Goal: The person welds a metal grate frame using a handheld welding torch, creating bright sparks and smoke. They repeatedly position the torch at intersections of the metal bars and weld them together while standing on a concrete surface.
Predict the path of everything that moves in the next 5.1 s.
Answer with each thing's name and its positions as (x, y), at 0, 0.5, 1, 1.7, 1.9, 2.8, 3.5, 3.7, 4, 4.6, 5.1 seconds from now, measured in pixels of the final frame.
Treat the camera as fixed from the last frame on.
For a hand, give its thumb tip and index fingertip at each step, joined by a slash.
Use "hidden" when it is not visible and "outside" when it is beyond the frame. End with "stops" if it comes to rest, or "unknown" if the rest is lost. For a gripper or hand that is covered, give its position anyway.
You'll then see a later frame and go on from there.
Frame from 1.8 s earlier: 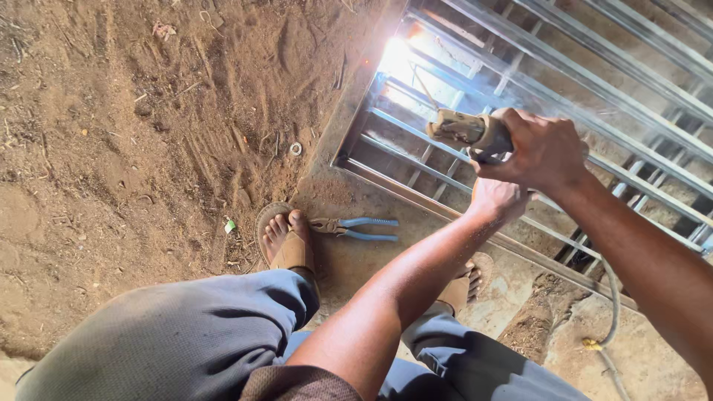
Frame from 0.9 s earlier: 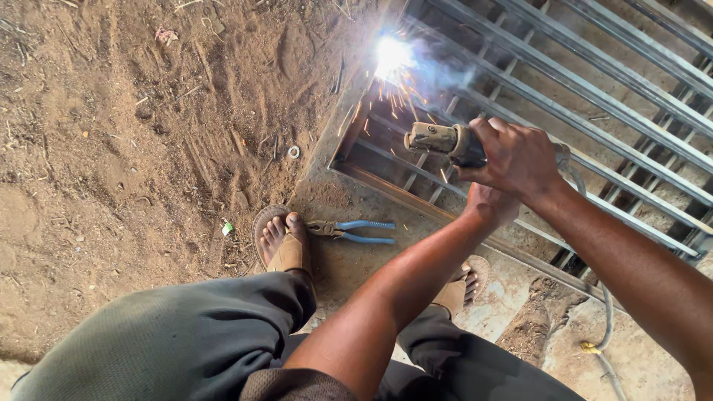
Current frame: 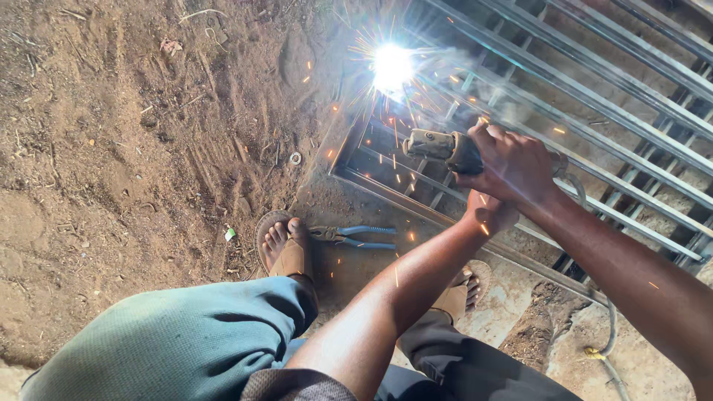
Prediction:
welding torch (black-handled electrode holder): (459, 150) (470, 138) (463, 130) (461, 130) (462, 129) (463, 127) (469, 126) (463, 109) (455, 102) (468, 98) (460, 96)
left hand: (520, 190)/(527, 171) (514, 207)/(514, 190) (518, 205)/(521, 179) (518, 206)/(517, 182) (519, 206)/(526, 180) (524, 205)/(532, 171) (524, 198)/(523, 183) (494, 168)/(492, 154) (481, 159)/(469, 146) (488, 153)/(454, 123) (486, 152)/(455, 119)
right hand: (454, 186)/(476, 132) (461, 168)/(483, 121) (458, 160)/(478, 116) (458, 162)/(477, 113) (460, 161)/(480, 114) (462, 159)/(480, 113) (459, 159)/(486, 111) (455, 142)/(477, 101) (446, 133)/(470, 91) (452, 125)/(483, 84) (452, 126)/(478, 84)

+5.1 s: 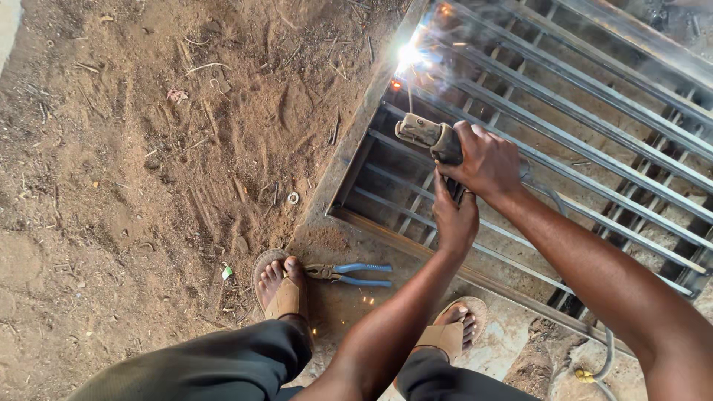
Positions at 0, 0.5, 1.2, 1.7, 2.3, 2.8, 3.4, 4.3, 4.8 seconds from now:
welding torch (black-handled electrode holder): (442, 140) (441, 139) (443, 137) (449, 135) (459, 128) (461, 133) (466, 127) (448, 126) (446, 124)
left hand: (469, 190)/(439, 161) (468, 191)/(437, 158) (470, 189)/(442, 159) (473, 186)/(440, 157) (471, 183)/(441, 150) (472, 186)/(441, 151) (471, 187)/(443, 155) (479, 172)/(461, 156) (448, 164)/(444, 154)
right hand: (436, 167)/(457, 130) (436, 167)/(454, 128) (439, 167)/(458, 128) (441, 165)/(461, 127) (445, 155)/(471, 116) (445, 161)/(472, 117) (447, 157)/(474, 115) (438, 154)/(464, 115) (440, 149)/(464, 116)

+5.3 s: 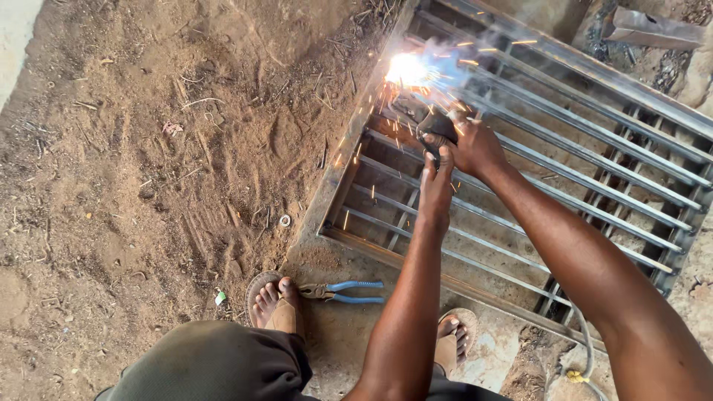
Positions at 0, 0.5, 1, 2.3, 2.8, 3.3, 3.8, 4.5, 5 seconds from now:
welding torch (black-handled electrode holder): (432, 124) (434, 125) (439, 119) (441, 95) (439, 92) (443, 96) (443, 93) (446, 91) (442, 75)
left hand: (444, 150)/(432, 148) (445, 147)/(445, 137) (454, 149)/(453, 139) (456, 137)/(450, 128) (451, 137)/(446, 129) (454, 136)/(453, 122) (454, 136)/(455, 124) (459, 140)/(447, 124) (454, 130)/(447, 109)
right hand: (428, 138)/(449, 114) (430, 137)/(449, 112) (435, 135)/(455, 118) (430, 130)/(465, 89) (427, 130)/(458, 85) (429, 128)/(465, 86) (432, 124)/(463, 87) (437, 118)/(463, 88) (437, 84)/(453, 75)

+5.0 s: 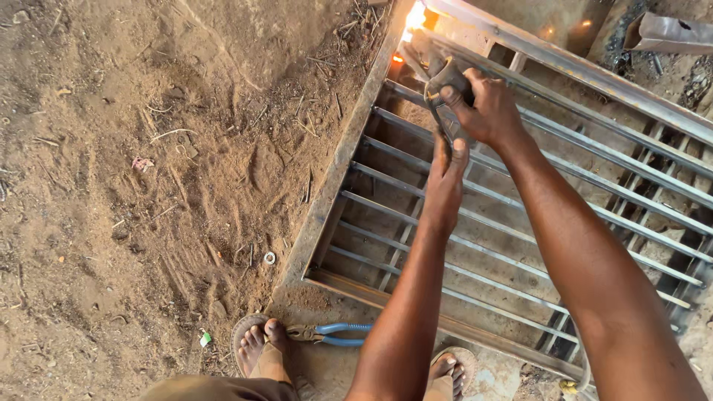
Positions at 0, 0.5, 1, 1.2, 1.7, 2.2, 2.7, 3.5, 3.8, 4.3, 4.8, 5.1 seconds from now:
welding torch (black-handled electrode holder): (446, 84) (468, 71) (465, 67) (462, 67) (458, 71) (433, 83) (434, 85) (436, 89) (436, 92) (446, 140) (524, 249) (568, 297)
left hand: (461, 141)/(451, 118) (470, 147)/(441, 121) (467, 142)/(438, 119) (462, 140)/(437, 117) (460, 141)/(436, 118) (456, 140)/(438, 123) (453, 143)/(439, 127) (452, 150)/(437, 131) (448, 155)/(433, 137) (441, 185)/(432, 174) (491, 260)/(495, 241) (533, 321)/(536, 295)
right hand: (440, 92)/(456, 82) (473, 67)/(459, 83) (472, 65)/(461, 88) (467, 63)/(457, 88) (459, 68)/(452, 81) (424, 100)/(454, 76) (424, 100)/(451, 76) (423, 103)/(437, 79) (425, 106)/(451, 84) (438, 156)/(463, 144) (511, 265)/(520, 263) (556, 311)/(562, 316)

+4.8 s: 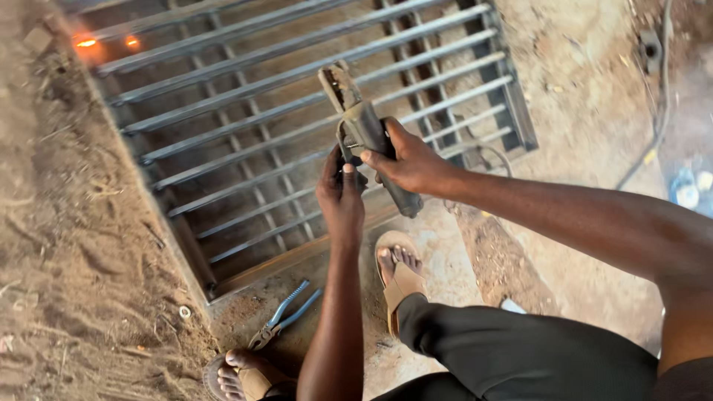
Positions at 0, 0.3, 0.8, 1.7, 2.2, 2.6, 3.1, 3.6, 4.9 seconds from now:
welding torch (black-handled electrode holder): (363, 127) (433, 124) (506, 95) (507, 81) (508, 80) (505, 86) (516, 84) (512, 82) (506, 79)
left hand: (351, 163)/(341, 142) (423, 175)/(413, 146) (432, 169)/(411, 138) (416, 170)/(403, 149) (414, 170)/(397, 150) (415, 170)/(398, 151) (416, 174)/(398, 154) (393, 166)/(382, 143) (383, 103)/(342, 73)
right hand: (362, 157)/(373, 140) (430, 150)/(444, 142) (494, 111)/(515, 91) (496, 95)/(521, 78) (495, 94)/(507, 86) (494, 96)/(512, 86) (502, 88)/(506, 78) (496, 93)/(497, 84) (494, 96)/(517, 83)

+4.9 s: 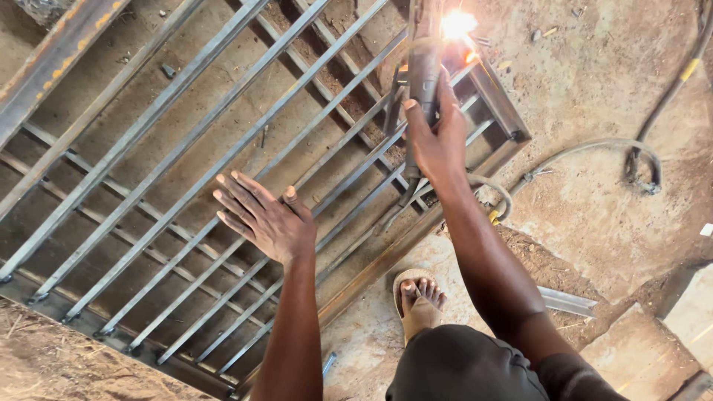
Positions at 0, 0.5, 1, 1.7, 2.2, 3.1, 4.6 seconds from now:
welding torch (black-handled electrode holder): (422, 76) (418, 77) (423, 84) (420, 88) (417, 89) (411, 68) (423, 77)
right hand: (413, 107)/(442, 68) (403, 104)/(416, 73) (407, 102)/(410, 87) (408, 99)/(430, 72) (404, 103)/(439, 78) (397, 108)/(428, 67) (405, 94)/(435, 60)

